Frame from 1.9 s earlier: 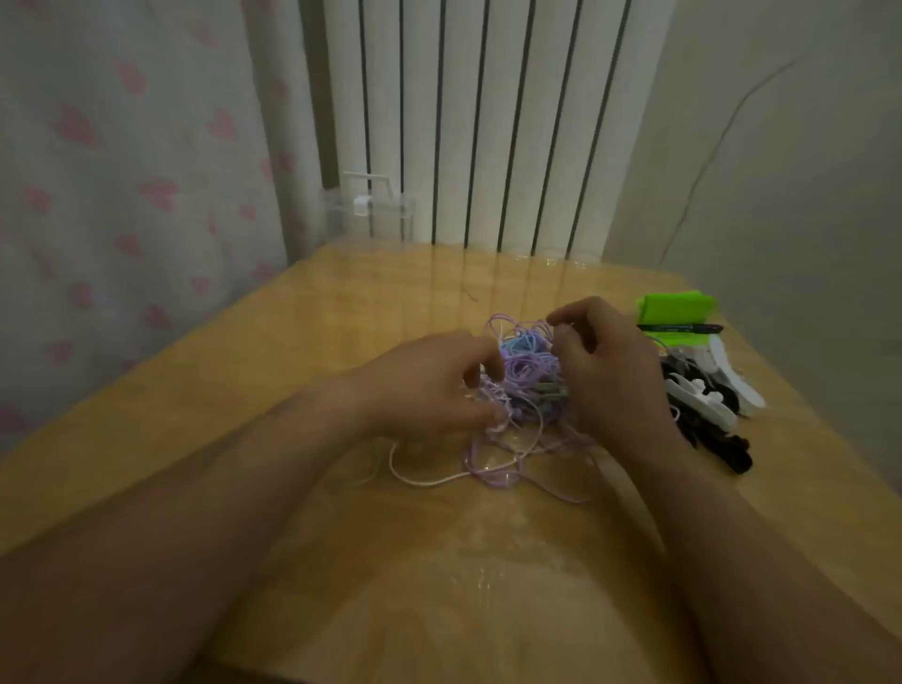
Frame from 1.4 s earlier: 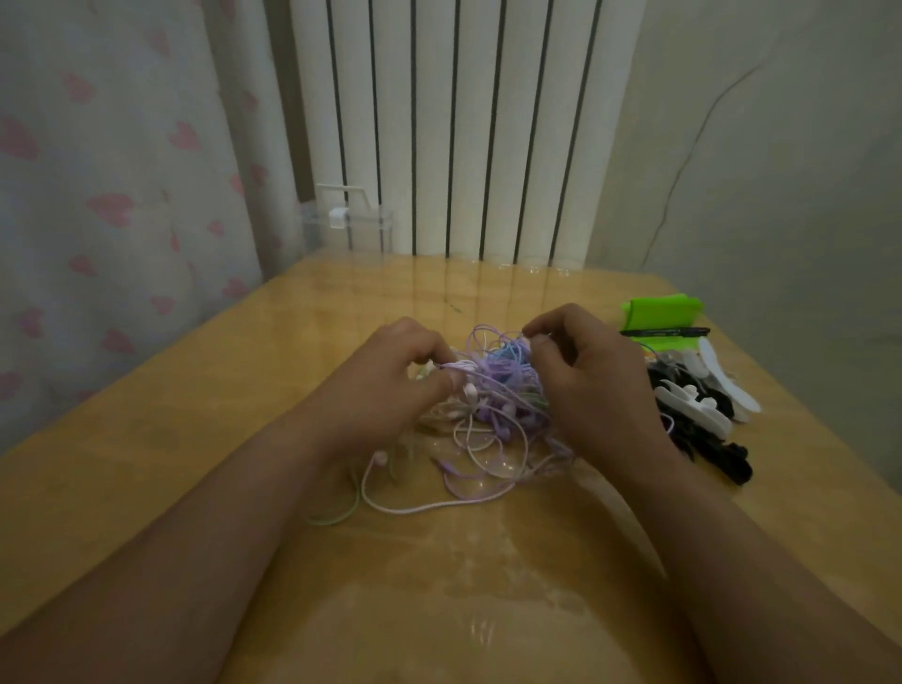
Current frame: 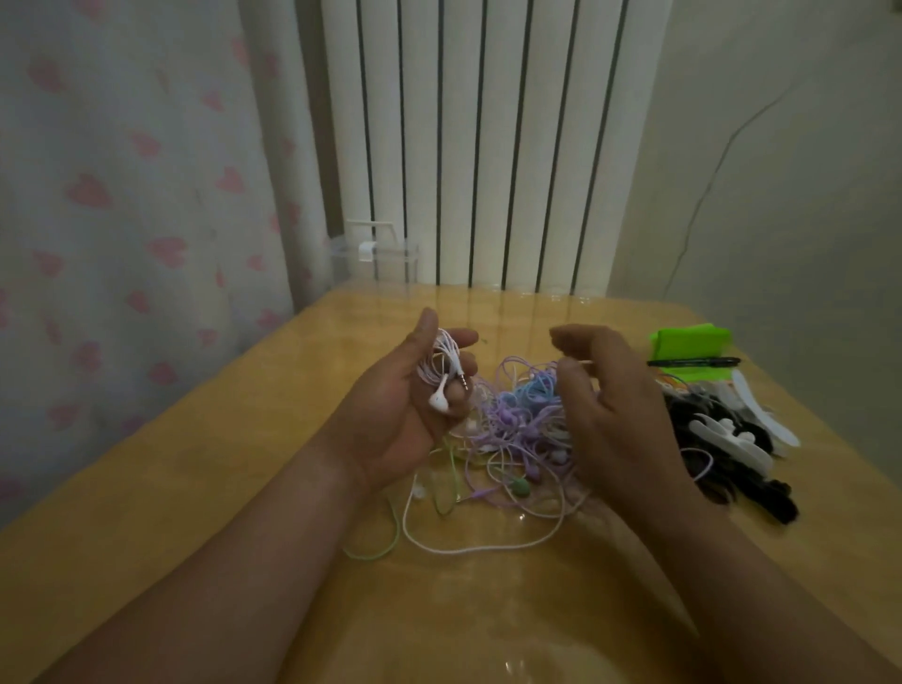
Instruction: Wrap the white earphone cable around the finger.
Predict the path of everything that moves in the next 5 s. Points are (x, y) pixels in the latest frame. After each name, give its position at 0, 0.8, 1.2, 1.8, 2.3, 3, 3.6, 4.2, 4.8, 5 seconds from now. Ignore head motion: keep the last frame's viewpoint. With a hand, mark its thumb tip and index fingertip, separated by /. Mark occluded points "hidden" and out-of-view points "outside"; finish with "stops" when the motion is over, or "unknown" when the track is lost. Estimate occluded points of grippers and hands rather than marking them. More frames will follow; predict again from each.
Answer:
white earphone cable: (444, 364) (525, 475) (486, 409) (496, 417) (499, 392) (488, 407) (490, 422) (480, 412) (461, 380) (415, 346)
left hand: (438, 318)/(477, 345) (562, 453)/(564, 478) (495, 375)/(517, 379) (531, 403)/(542, 414) (518, 384)/(523, 397) (494, 400)/(482, 406) (503, 375)/(519, 407) (518, 379)/(516, 417) (451, 342)/(451, 371) (397, 318)/(419, 338)
right hand: (569, 356)/(556, 330) (627, 346)/(604, 377) (517, 397)/(522, 406) (583, 355)/(551, 361) (604, 329)/(593, 344) (581, 349)/(579, 379) (527, 391)/(533, 410) (560, 364)/(550, 384) (585, 338)/(602, 373) (601, 344)/(616, 371)

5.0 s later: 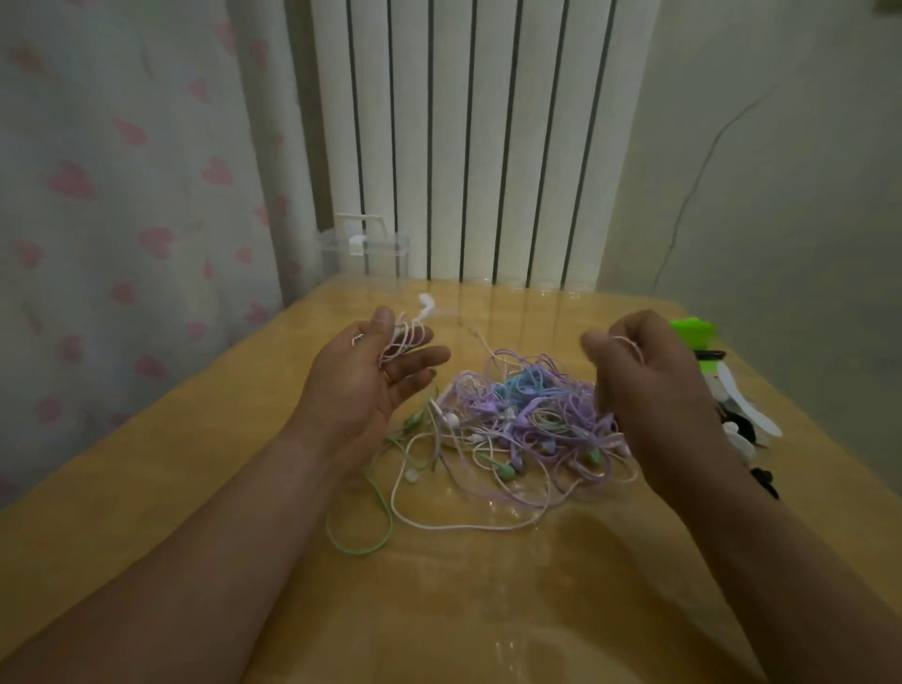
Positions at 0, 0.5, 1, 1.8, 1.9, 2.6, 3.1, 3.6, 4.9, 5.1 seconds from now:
white earphone cable: (406, 336) (424, 341) (477, 369) (491, 393) (488, 386) (442, 369) (493, 381) (551, 345) (524, 360) (493, 362)
left hand: (388, 308)/(409, 328) (409, 299)/(433, 335) (474, 332)/(475, 367) (488, 418)/(540, 378) (470, 363)/(531, 361) (440, 338)/(467, 340) (480, 367)/(493, 356) (535, 331)/(544, 325) (520, 353)/(523, 379) (473, 317)/(485, 352)
right hand: (589, 333)/(603, 360) (567, 401)/(572, 429) (523, 369)/(530, 346) (566, 342)/(560, 369) (570, 332)/(566, 356) (518, 378)/(532, 415) (529, 351)/(513, 384) (536, 368)/(508, 381) (548, 357)/(533, 381) (557, 353)/(541, 409)

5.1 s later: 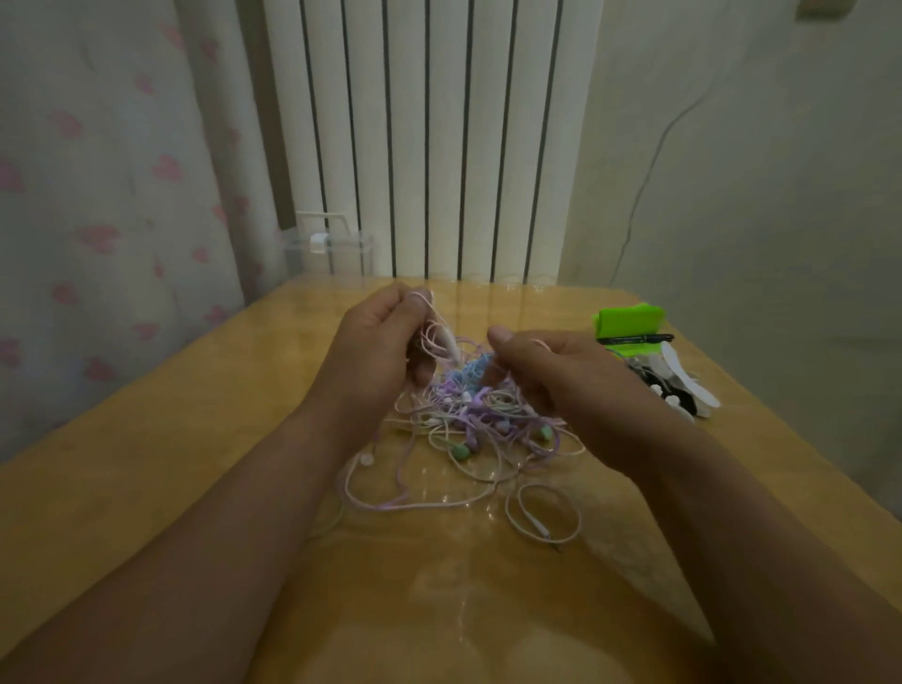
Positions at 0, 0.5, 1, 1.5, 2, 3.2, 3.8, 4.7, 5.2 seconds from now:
white earphone cable: (440, 340) (438, 334) (404, 340) (436, 356) (482, 310) (487, 342) (487, 332) (492, 320) (522, 318)
left hand: (419, 297)/(433, 331) (416, 313)/(417, 332) (398, 276)/(379, 333) (441, 296)/(429, 326) (422, 297)/(402, 322) (478, 348)/(480, 356) (327, 244)/(350, 252) (462, 313)/(481, 331) (479, 337)/(476, 360)
right hand: (499, 328)/(487, 383) (518, 310)/(535, 327) (480, 347)/(482, 361) (464, 380)/(440, 384) (544, 294)/(558, 335) (528, 320)/(517, 344) (509, 328)/(505, 359) (570, 283)/(572, 309) (655, 251)/(663, 286)

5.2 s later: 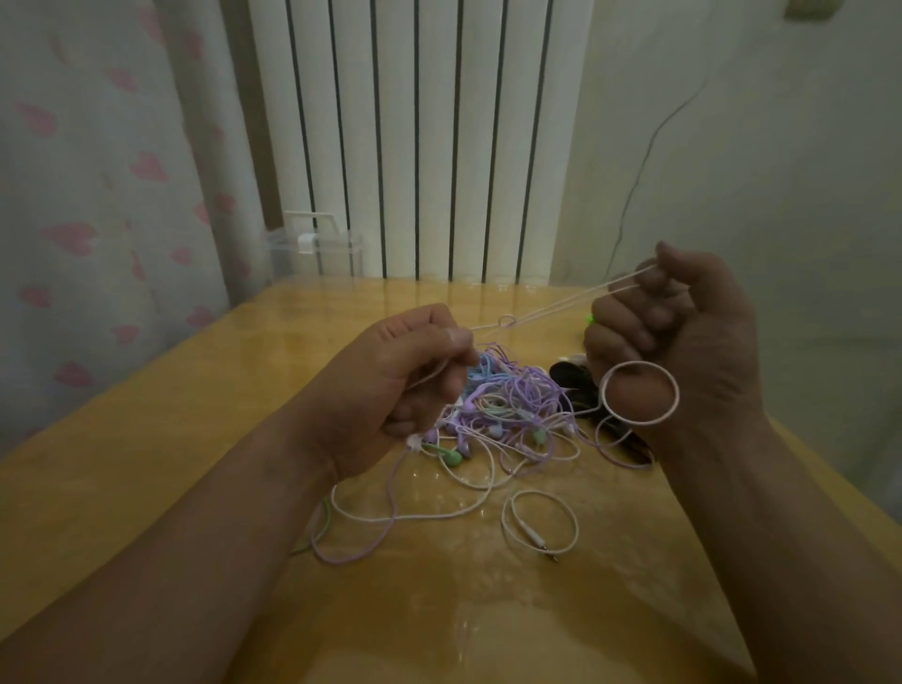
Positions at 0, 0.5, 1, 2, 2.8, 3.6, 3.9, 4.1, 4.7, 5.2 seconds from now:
white earphone cable: (514, 320) (509, 318) (498, 325) (532, 333) (476, 314) (474, 334) (491, 349) (497, 353) (406, 337) (453, 360)
left hand: (469, 340)/(466, 365) (432, 329)/(429, 351) (442, 295)/(478, 311) (519, 323)/(479, 353) (431, 324)/(437, 328) (430, 351)/(404, 365) (476, 336)/(461, 329) (505, 365)/(484, 411) (344, 282)/(369, 295) (446, 369)/(442, 396)
right hand: (651, 250)/(660, 286) (638, 256)/(655, 295) (518, 319)/(497, 324) (517, 311)/(525, 339) (518, 312)/(517, 345) (522, 319)/(522, 354) (517, 315)/(514, 353) (533, 296)/(522, 326) (486, 361)/(485, 400) (467, 331)/(468, 392)

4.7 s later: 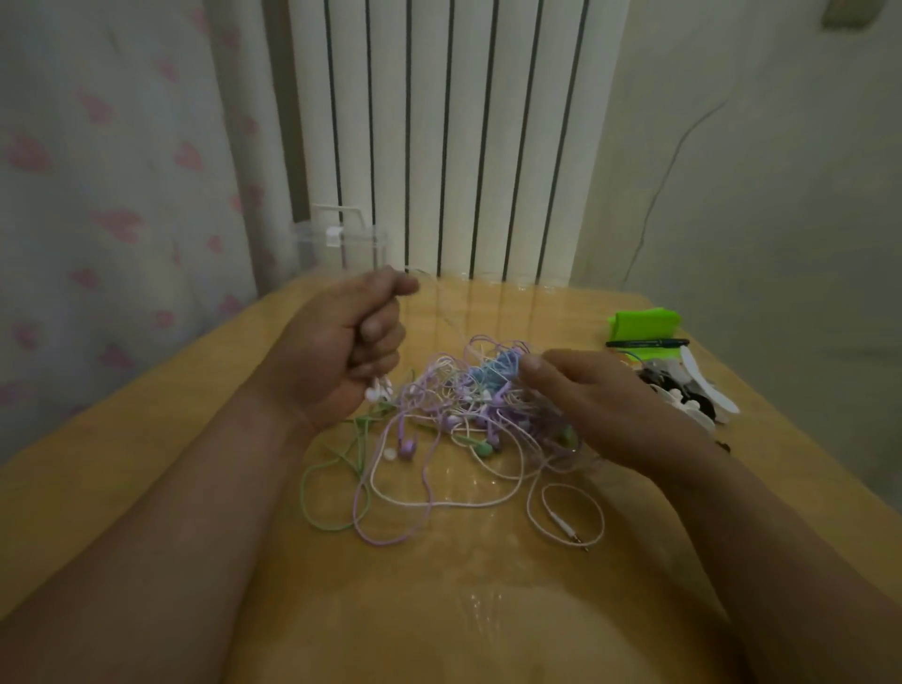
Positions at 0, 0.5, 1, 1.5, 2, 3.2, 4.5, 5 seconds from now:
white earphone cable: (448, 331) (494, 355) (553, 525) (484, 373) (494, 349) (508, 361) (528, 409) (537, 408)
left hand: (392, 277)/(416, 290) (487, 364)/(481, 389) (495, 394)/(499, 415) (486, 359)/(498, 389) (477, 347)/(489, 373) (504, 369)/(513, 419) (507, 452)/(550, 449) (524, 432)/(539, 452)
right hand: (523, 358)/(519, 395) (510, 328)/(508, 386) (489, 351)/(473, 319) (517, 329)/(527, 369) (513, 329)/(514, 354) (530, 325)/(535, 352) (547, 318)/(552, 331) (568, 310)/(567, 321)

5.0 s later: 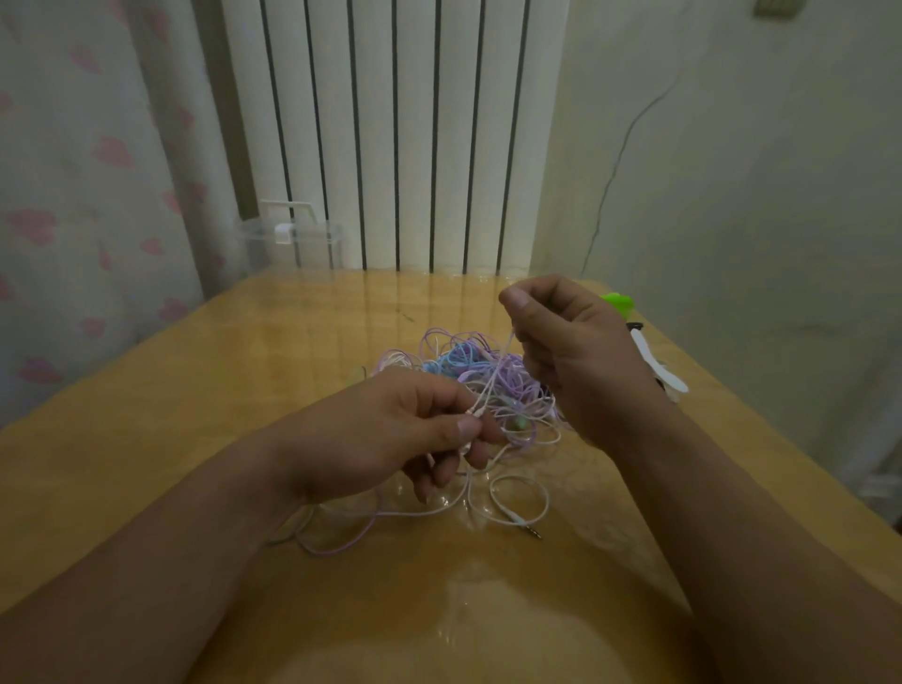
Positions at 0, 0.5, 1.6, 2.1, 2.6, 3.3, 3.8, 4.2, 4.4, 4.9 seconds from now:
white earphone cable: (483, 398) (412, 312) (408, 312) (442, 346) (416, 305) (447, 354) (407, 301) (432, 336) (423, 336) (457, 359)
left hand: (470, 423)/(487, 443) (412, 328)/(427, 291) (410, 324)/(426, 286) (435, 368)/(454, 365) (416, 324)/(445, 295) (449, 374)/(473, 380) (402, 312)/(433, 293) (422, 352)/(441, 325) (418, 348)/(440, 333) (442, 372)/(477, 394)
right hand: (511, 296)/(510, 307) (442, 353)/(428, 370) (435, 365)/(419, 382) (463, 335)/(476, 354) (458, 343)/(431, 351) (465, 326)/(473, 356) (428, 371)/(407, 364) (440, 374)/(456, 401) (455, 355)/(471, 380) (470, 336)/(465, 350)

